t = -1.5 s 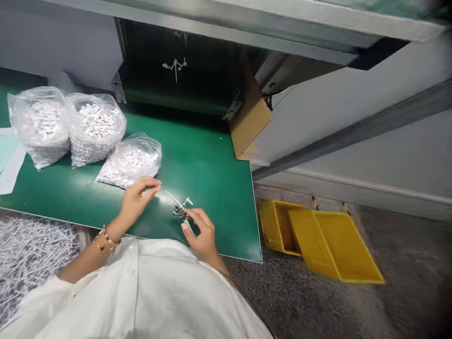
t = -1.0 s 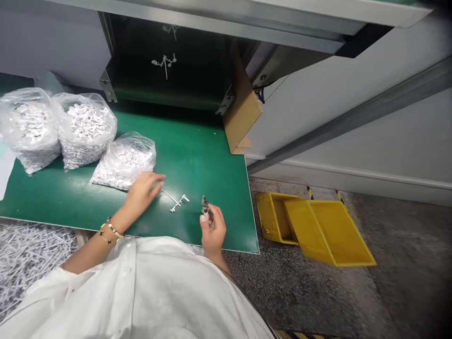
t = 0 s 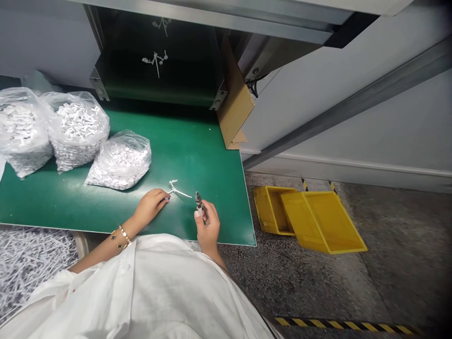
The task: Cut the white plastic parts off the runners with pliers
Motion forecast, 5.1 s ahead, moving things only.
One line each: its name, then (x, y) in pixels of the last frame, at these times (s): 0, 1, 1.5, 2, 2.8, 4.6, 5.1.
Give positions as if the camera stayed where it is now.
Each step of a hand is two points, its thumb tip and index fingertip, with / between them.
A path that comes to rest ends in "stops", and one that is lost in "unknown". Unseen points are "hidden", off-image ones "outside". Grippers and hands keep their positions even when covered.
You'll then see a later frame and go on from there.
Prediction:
black-handled cutting pliers: (201, 205) (181, 213) (180, 210) (180, 212) (178, 209) (152, 217) (158, 216)
white plastic runner: (175, 190) (176, 207) (177, 209) (175, 210) (174, 212) hidden hidden
left hand: (168, 201)/(171, 198) (164, 198)/(164, 196) (166, 200)/(166, 198) (165, 201)/(165, 199) (147, 185)/(147, 184) outside (129, 181)/(137, 177)
right hand: (197, 211)/(197, 201) (181, 215)/(177, 203) (178, 214)/(175, 202) (178, 214)/(174, 204) (179, 212)/(178, 203) (151, 221)/(151, 211) (161, 219)/(157, 210)

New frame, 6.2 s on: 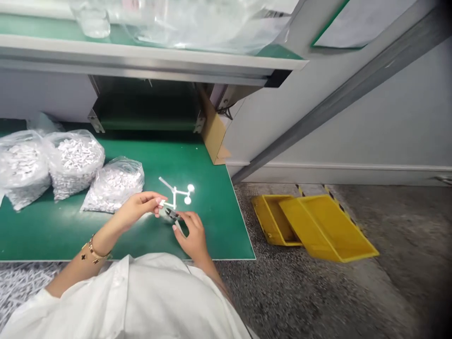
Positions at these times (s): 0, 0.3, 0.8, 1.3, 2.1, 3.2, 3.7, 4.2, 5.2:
black-handled cutting pliers: (178, 220) (170, 229) (167, 233) (168, 232) (166, 229) (164, 228) (161, 238) stops
white plastic runner: (174, 193) (170, 204) (167, 210) (165, 211) (171, 213) stops
left hand: (162, 195)/(166, 197) (153, 212)/(158, 210) (149, 221)/(155, 219) (151, 221)/(155, 220) (151, 218)/(154, 219) (152, 218)/(155, 218) (149, 213)/(152, 212) (116, 192)/(116, 186) (22, 155)/(17, 149)
right hand: (177, 224)/(175, 213) (172, 234)/(170, 219) (169, 238)/(166, 222) (170, 237)/(165, 224) (168, 234)/(165, 225) (166, 233)/(163, 221) (162, 242)/(158, 232) stops

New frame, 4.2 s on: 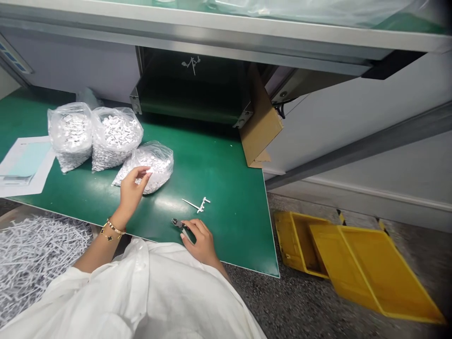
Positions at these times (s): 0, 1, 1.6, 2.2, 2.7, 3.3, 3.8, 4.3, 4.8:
black-handled cutting pliers: (184, 228) (182, 229) (181, 229) (179, 227) (183, 230) (199, 214) (196, 214) (195, 215) (192, 217)
white plastic runner: (198, 205) (198, 205) (205, 201) (196, 198) (194, 208) (184, 188) (183, 190) (183, 194) (190, 198)
left hand: (150, 174)/(149, 168) (75, 123)/(72, 117) (205, 206)/(205, 198) (187, 203)/(189, 204) (190, 213)/(191, 211) (185, 199)/(187, 194) (185, 202)/(186, 198) (184, 204)/(186, 202) (178, 206)/(180, 203)
right hand: (185, 233)/(181, 223) (183, 231)/(180, 222) (179, 234)/(179, 221) (179, 234)/(179, 222) (179, 233)/(180, 223) (197, 219)/(196, 209) (195, 219)/(193, 207) (193, 220)/(191, 210) (192, 223)/(190, 214)

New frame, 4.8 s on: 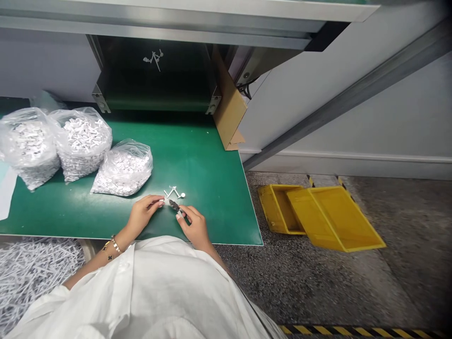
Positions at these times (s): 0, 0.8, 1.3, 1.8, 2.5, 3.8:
black-handled cutting pliers: (179, 210) (168, 225) (167, 226) (167, 227) hidden (179, 208)
white plastic runner: (173, 192) (175, 186) (169, 180) (161, 181) (178, 201) (177, 194)
left hand: (161, 202)/(163, 199) (177, 197)/(179, 193) (178, 198)/(175, 198) (172, 193)/(172, 192) (171, 197)/(174, 186) (166, 199)/(168, 192)
right hand: (179, 216)/(176, 208) (169, 230)/(166, 220) stops

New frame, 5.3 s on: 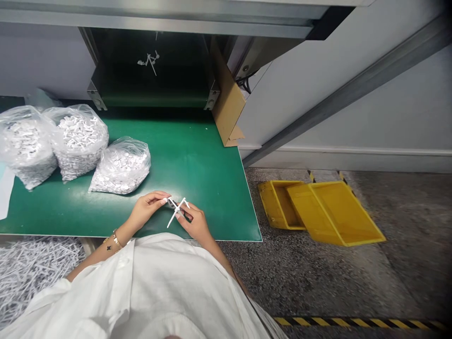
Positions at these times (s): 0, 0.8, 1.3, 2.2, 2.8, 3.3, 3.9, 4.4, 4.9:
black-handled cutting pliers: (181, 212) (178, 207) (178, 207) (169, 213) (144, 220) (144, 220) (164, 210) (172, 204) (173, 202)
white plastic runner: (177, 208) (176, 211) (176, 212) (89, 222) outside hidden hidden hidden hidden
left hand: (166, 200)/(168, 199) (149, 185)/(151, 182) (112, 159)/(109, 149) (77, 216)/(83, 210) outside outside (133, 198)/(141, 194) (157, 201)/(165, 202) (158, 194)/(164, 196)
right hand: (177, 214)/(173, 206) (180, 210)/(179, 202) (180, 211)/(179, 202) (166, 217)/(168, 207) (145, 224)/(144, 213) (145, 223)/(143, 214) (167, 214)/(161, 206) (176, 209)/(172, 199) (176, 209)/(172, 198)

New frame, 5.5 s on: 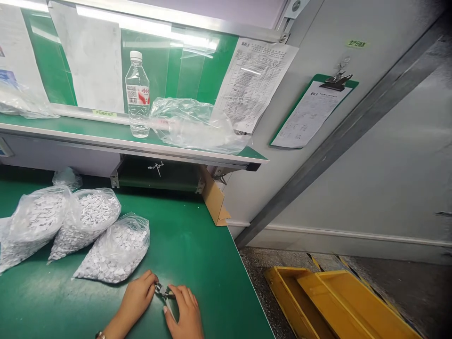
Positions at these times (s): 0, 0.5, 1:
black-handled cutting pliers: (166, 297) (167, 297) (165, 287)

